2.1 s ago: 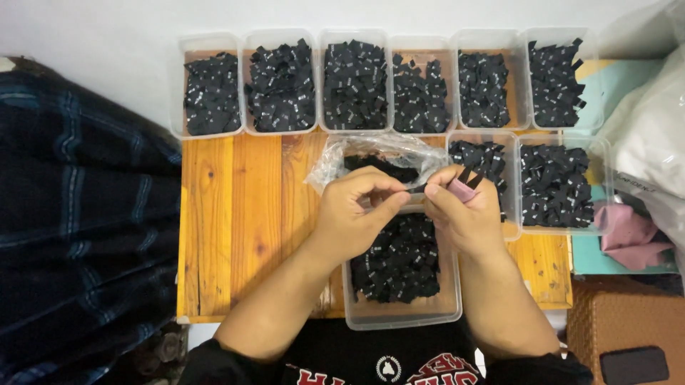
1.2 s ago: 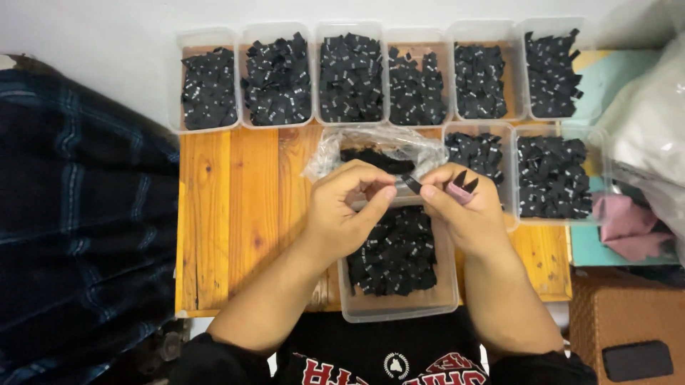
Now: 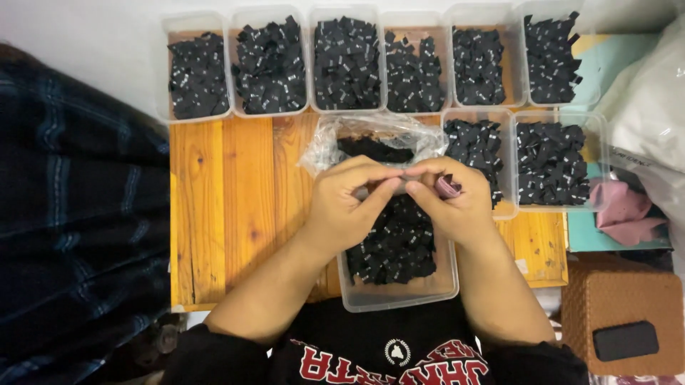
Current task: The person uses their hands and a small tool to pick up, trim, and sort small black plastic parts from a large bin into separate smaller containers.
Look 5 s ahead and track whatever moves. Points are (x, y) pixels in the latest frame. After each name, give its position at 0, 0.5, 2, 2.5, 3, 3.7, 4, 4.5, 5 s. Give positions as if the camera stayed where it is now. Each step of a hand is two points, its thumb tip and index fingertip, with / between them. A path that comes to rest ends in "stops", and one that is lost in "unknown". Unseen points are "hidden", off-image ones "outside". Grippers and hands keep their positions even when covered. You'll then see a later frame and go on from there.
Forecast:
pink thread snips: (447, 187) (445, 189) (421, 186) (422, 190) (422, 191) (422, 191) (422, 193) (422, 194) (424, 189)
small black label: (404, 176) (406, 178) (390, 165) (390, 169) stops
left hand: (400, 176)/(406, 172) (401, 178)/(407, 175) (385, 165)/(389, 158) (387, 168)/(391, 165) (389, 172)/(394, 168) stops

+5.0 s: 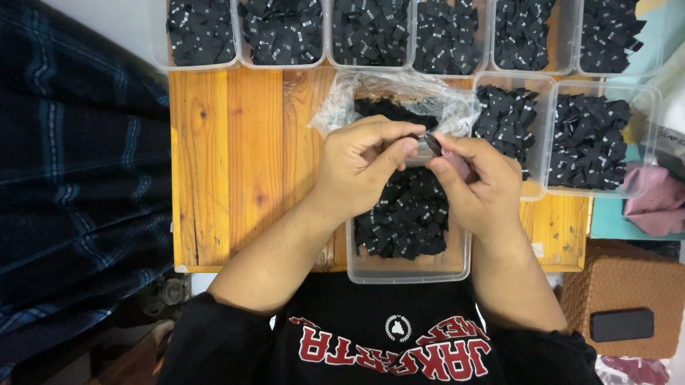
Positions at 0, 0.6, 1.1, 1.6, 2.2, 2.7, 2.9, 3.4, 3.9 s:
pink thread snips: (451, 158) (447, 162) (446, 162) (444, 162) (452, 158) (472, 154) (469, 160) (498, 141) (496, 139)
small black label: (421, 137) (422, 135) (420, 136) (418, 137) (421, 136) (410, 124) hidden hidden hidden
left hand: (414, 140)/(422, 133) (420, 137)/(423, 127) (421, 137)/(420, 133) (417, 138)/(417, 135) (416, 138)/(423, 126) (407, 134)/(410, 104) (415, 129)/(412, 115) (357, 22)/(362, 14) (424, 184)/(425, 179)
right hand: (434, 158)/(439, 142) (430, 159)/(435, 142) (427, 161)/(432, 143) (426, 160)/(431, 143) (436, 158)/(440, 143) (440, 152)/(448, 133) (438, 155)/(441, 143) (489, 142)/(464, 123) (494, 138)/(466, 119)

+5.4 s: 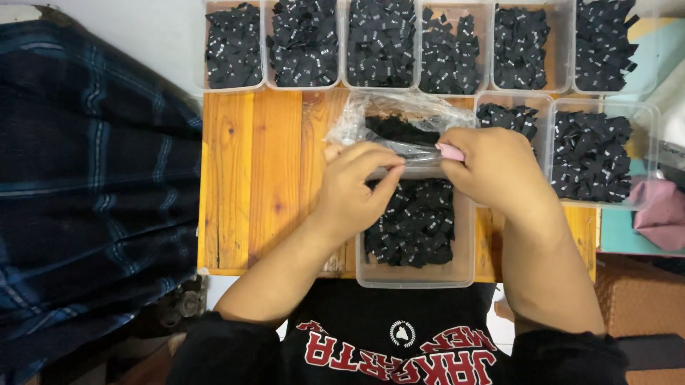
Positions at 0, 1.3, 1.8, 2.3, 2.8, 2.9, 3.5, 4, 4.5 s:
pink thread snips: (449, 152) (440, 162) (423, 162) (448, 144) (463, 143) (471, 145) (486, 148) (480, 148) (477, 152)
small black label: (407, 160) (390, 147) (375, 144) (355, 135) (405, 137) (422, 140) (436, 144) (431, 144) (430, 149)
left hand: (404, 165)/(405, 163) (387, 152)/(384, 148) (373, 146)/(370, 142) (356, 138)/(354, 139) (392, 143)/(395, 129) (409, 144)/(414, 131) (432, 152)/(429, 137) (435, 147)/(433, 134) (432, 157)/(432, 132)
right hand: (446, 160)/(447, 155) (429, 173)/(428, 155) (405, 172)/(432, 162) (432, 149)/(434, 132) (432, 143)/(428, 128) (431, 144)/(430, 130) (440, 144)/(444, 139) (435, 144)/(438, 139) (435, 154)/(437, 141)

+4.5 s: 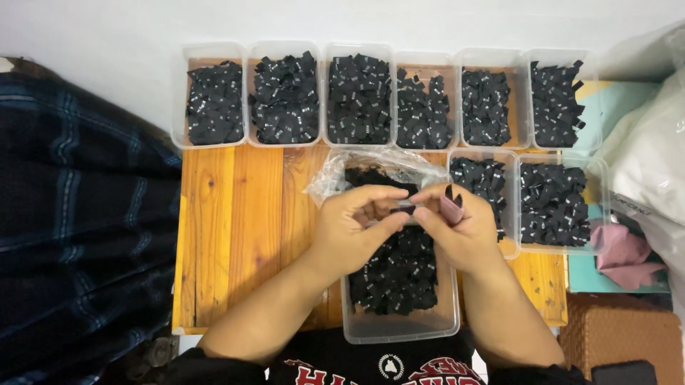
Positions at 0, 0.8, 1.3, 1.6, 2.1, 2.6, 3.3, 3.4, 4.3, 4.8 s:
pink thread snips: (451, 209) (447, 216) (452, 207) (443, 200) (424, 214) (424, 217) stops
left hand: (408, 217)/(407, 194) (403, 216)/(404, 188) (408, 215)/(407, 194) (396, 204)/(398, 195) (391, 202)/(398, 196) (390, 206)/(392, 199) (393, 209)/(394, 202) stops
right hand: (412, 210)/(412, 198) (410, 215)/(411, 210) (410, 206)/(413, 207) (456, 204)/(417, 193) (411, 220)/(407, 204) (408, 220)/(403, 209) (411, 220)/(404, 209) (410, 222)/(405, 211) (415, 222)/(408, 218) (413, 223)/(409, 219)

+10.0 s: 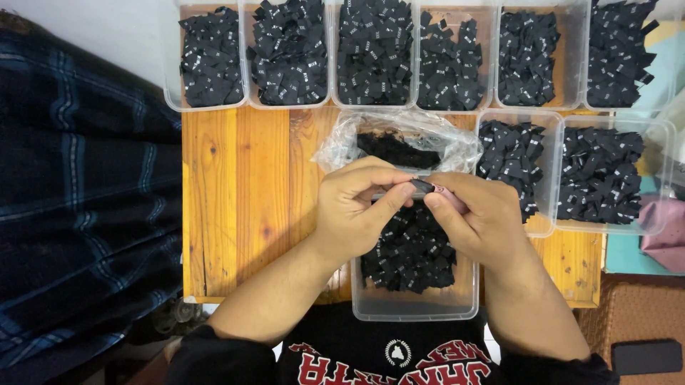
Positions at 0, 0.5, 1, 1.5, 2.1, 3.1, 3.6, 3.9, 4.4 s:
pink thread snips: (444, 195) (450, 187) (465, 179) (465, 171) (465, 174) (490, 183) (507, 185) (487, 183) (496, 178)
small black label: (415, 182) (409, 169) (384, 134) hidden hidden hidden hidden hidden hidden
small black label: hidden hidden hidden hidden hidden hidden (438, 192) (434, 178) (439, 178)
left hand: (414, 184)/(416, 176) (402, 175)/(411, 161) (375, 142)/(374, 121) (378, 75)/(384, 71) (407, 215)/(412, 206) (403, 244)/(403, 250) (424, 199)/(430, 190) (429, 185)/(430, 176) (432, 190)/(430, 172)
right hand: (428, 195)/(424, 189) (433, 189)/(430, 181) (446, 185)/(467, 149) (451, 176)/(442, 140) (435, 177)/(451, 163) (455, 165)/(464, 162) (466, 177)/(462, 171) (447, 182)/(445, 167) (448, 169)/(451, 167)

